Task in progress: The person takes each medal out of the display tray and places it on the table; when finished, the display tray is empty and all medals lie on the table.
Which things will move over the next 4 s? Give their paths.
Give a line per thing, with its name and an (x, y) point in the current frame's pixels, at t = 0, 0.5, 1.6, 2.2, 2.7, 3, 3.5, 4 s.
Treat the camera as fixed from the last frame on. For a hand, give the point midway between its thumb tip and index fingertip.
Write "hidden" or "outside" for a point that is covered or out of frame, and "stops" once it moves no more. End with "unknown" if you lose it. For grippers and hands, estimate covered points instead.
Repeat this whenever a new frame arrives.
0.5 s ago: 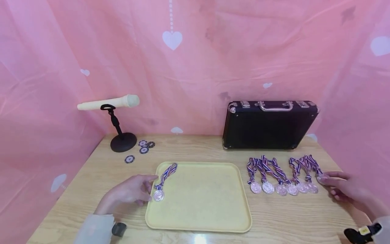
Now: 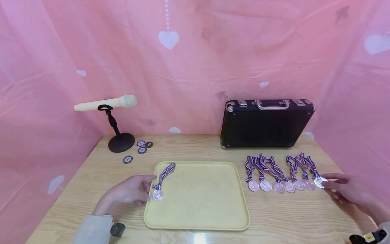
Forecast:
silver medal with striped ribbon: (157, 195) (157, 195) (157, 195) (157, 193) (164, 190) (171, 184) (202, 164) hidden
right hand: (327, 180) (325, 169) (171, 191) (165, 196) (171, 193) (177, 183) (207, 163) unknown

